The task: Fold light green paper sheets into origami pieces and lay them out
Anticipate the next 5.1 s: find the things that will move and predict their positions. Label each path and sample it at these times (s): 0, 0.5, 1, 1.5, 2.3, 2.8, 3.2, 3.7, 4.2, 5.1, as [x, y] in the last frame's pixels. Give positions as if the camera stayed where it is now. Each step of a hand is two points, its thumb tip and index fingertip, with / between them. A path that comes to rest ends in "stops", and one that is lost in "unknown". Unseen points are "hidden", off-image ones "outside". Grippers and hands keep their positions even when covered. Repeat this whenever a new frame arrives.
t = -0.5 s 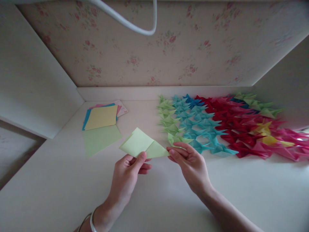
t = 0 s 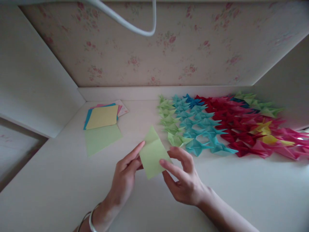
light green folded origami paper: [154, 153] [154, 153] [157, 152] [159, 151] [158, 153] [155, 156] [157, 156] [152, 152] [155, 152] [160, 167]
left hand: [142, 155]/[143, 141] [147, 153]/[144, 143] [150, 155]/[151, 152] [152, 157]/[156, 156] [154, 160]/[154, 167] [157, 163]/[159, 171] [156, 161]/[157, 170] [149, 154]/[151, 161] [146, 153]/[149, 156] [165, 173]/[159, 155]
right hand: [169, 171]/[161, 163] [164, 170]/[159, 168] [162, 167]/[164, 165] [168, 155]/[167, 159] [166, 156]/[168, 155] [164, 159]/[166, 160] [156, 166]/[161, 152] [164, 159]/[164, 150] [167, 157]/[165, 152] [162, 163]/[157, 166]

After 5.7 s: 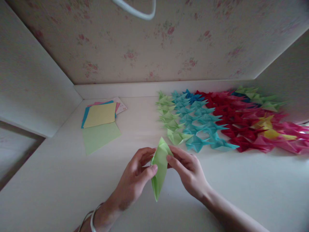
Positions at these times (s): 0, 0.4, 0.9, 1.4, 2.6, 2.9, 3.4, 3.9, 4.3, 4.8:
light green folded origami paper: [160, 166] [159, 164] [162, 170] [167, 171] [161, 174] [155, 169] [153, 173] [158, 160] [159, 168] [162, 170]
left hand: [157, 163]/[158, 152] [163, 175]/[163, 158] [153, 154]/[156, 150] [158, 157]/[162, 160] [156, 157]/[158, 156] [150, 151]/[150, 149] [151, 154]/[150, 152] [153, 162]/[153, 148] [153, 177]/[155, 158] [158, 179]/[168, 162]
right hand: [167, 156]/[159, 151] [165, 165]/[165, 144] [162, 163]/[170, 140] [162, 165]/[172, 143] [168, 168]/[158, 158] [171, 165]/[156, 165] [167, 168]/[155, 167] [170, 156]/[163, 151] [170, 169]/[165, 158] [175, 168]/[163, 165]

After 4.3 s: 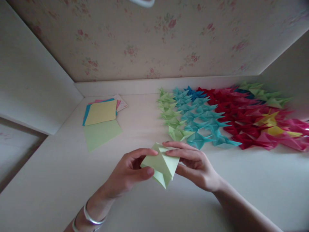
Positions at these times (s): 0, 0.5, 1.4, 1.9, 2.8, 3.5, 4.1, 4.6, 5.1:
left hand: [155, 173]/[156, 154] [159, 176]/[169, 158] [157, 168]/[166, 161] [158, 169]/[166, 160] [157, 170]/[166, 163] [157, 159]/[153, 177] [158, 160]/[158, 169] [160, 163]/[167, 166] [156, 155]/[158, 143]
right hand: [171, 166]/[166, 155] [177, 165]/[165, 161] [168, 169]/[163, 164] [168, 171]/[165, 162] [168, 169]/[166, 163] [168, 157]/[167, 161] [165, 156]/[166, 162] [170, 150]/[171, 157] [168, 150]/[170, 151]

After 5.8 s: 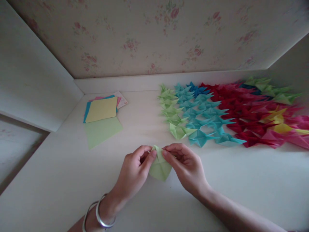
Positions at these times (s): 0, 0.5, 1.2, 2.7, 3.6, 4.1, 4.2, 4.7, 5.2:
light green folded origami paper: [160, 164] [160, 169] [158, 172] [155, 175] [160, 157] [161, 170] [162, 172] [164, 171] [160, 161]
left hand: [157, 153]/[156, 155] [157, 152]/[151, 165] [157, 153]/[152, 165] [156, 151]/[150, 164] [150, 149]/[164, 152] [159, 164]/[164, 160] [157, 169]/[162, 161] [151, 160]/[161, 162] [160, 160]/[161, 153]
right hand: [163, 152]/[165, 152] [161, 155]/[162, 156] [156, 164]/[157, 154] [161, 167]/[153, 150] [168, 155]/[166, 161] [171, 161]/[164, 158] [175, 162]/[168, 162] [176, 162]/[171, 164] [164, 160]/[161, 154]

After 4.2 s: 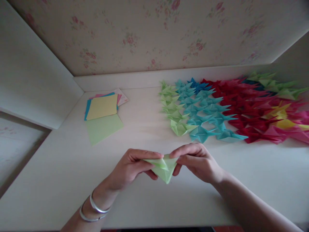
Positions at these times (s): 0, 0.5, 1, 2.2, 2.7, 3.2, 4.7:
light green folded origami paper: [164, 168] [165, 166] [161, 156] [167, 160] [167, 161] [171, 164] [169, 166]
left hand: [158, 164]/[163, 157] [152, 156]/[162, 157] [161, 156]/[162, 149] [157, 151]/[161, 154] [157, 152]/[161, 146] [157, 165]/[167, 154] [160, 160]/[165, 159]
right hand: [176, 157]/[169, 158] [177, 157]/[172, 159] [166, 155]/[162, 150] [168, 152]/[169, 161] [167, 153]/[169, 162] [169, 156]/[167, 160] [165, 159]/[165, 166]

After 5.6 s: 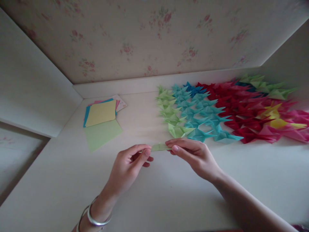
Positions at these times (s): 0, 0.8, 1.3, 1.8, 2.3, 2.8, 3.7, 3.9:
light green folded origami paper: [160, 148] [160, 153] [159, 149] [159, 151] [165, 151] [163, 150] [163, 154] [164, 156]
left hand: [150, 150]/[152, 149] [156, 155]/[156, 149] [154, 150]/[152, 142] [159, 157]/[158, 147] [163, 161]/[163, 155] [163, 164]/[159, 152] [162, 165]/[166, 145] [162, 164]/[163, 144]
right hand: [172, 149]/[167, 149] [165, 154]/[163, 149] [165, 152]/[160, 142] [166, 151]/[161, 145] [163, 158]/[162, 144] [165, 159]/[160, 139] [166, 160]/[160, 140] [171, 158]/[164, 140]

